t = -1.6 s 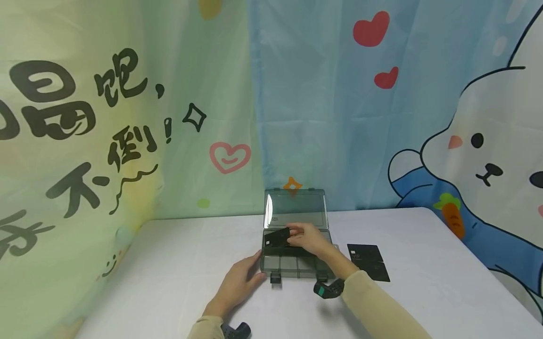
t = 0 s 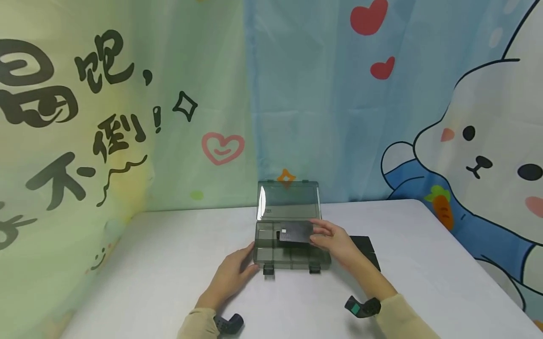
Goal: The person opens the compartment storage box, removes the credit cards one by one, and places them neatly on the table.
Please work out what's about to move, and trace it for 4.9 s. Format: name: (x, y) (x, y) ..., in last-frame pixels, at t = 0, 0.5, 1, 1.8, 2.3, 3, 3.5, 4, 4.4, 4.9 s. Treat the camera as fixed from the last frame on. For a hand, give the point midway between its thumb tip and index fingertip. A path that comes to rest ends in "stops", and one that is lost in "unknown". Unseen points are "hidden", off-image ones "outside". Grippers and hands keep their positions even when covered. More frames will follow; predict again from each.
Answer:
black credit card: (296, 233) (314, 235) (358, 255) (389, 244) (392, 244) (390, 244) stops
right hand: (316, 226) (334, 230) (376, 248) (405, 239) (407, 239) (405, 240) stops

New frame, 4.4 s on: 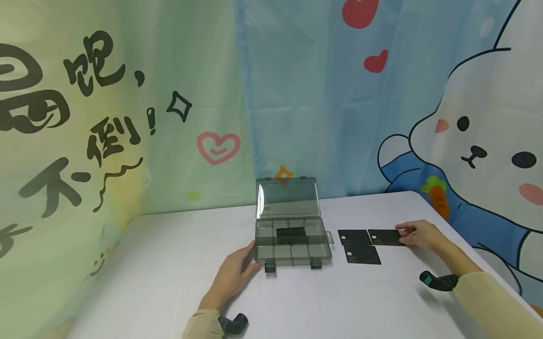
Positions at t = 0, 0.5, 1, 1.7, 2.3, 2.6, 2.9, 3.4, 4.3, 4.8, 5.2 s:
black credit card: (291, 235) (291, 235) (291, 235) (291, 235) (291, 235) (291, 235) (291, 235) (289, 237) (285, 236) (277, 237) (276, 236)
right hand: (401, 232) (401, 229) (380, 218) (341, 211) (318, 217) (310, 221) (309, 225) (311, 229) (305, 224) (298, 225) (297, 223)

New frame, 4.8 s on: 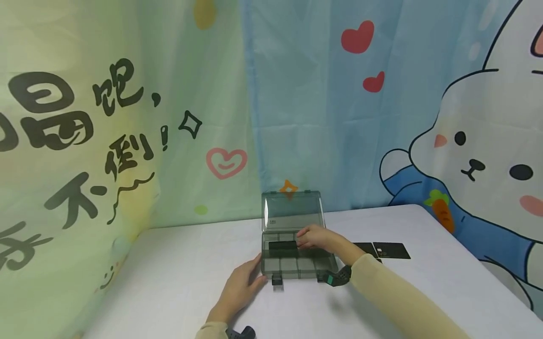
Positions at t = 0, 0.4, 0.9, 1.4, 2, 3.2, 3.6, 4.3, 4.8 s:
black credit card: (283, 249) (282, 248) (280, 248) (277, 248) (277, 243) (279, 238) (279, 238) (282, 241) (293, 243)

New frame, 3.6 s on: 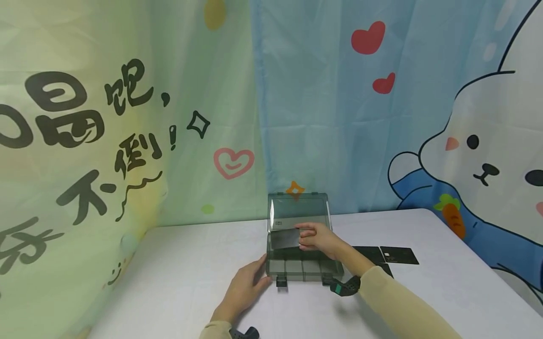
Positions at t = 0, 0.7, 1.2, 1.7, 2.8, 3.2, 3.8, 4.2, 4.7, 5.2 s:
black credit card: (285, 239) (288, 243) (299, 245) (314, 242) (364, 251) (381, 256) (404, 265) (411, 270) stops
right hand: (303, 231) (307, 236) (318, 238) (333, 237) (382, 245) (398, 249) (419, 256) (428, 262) stops

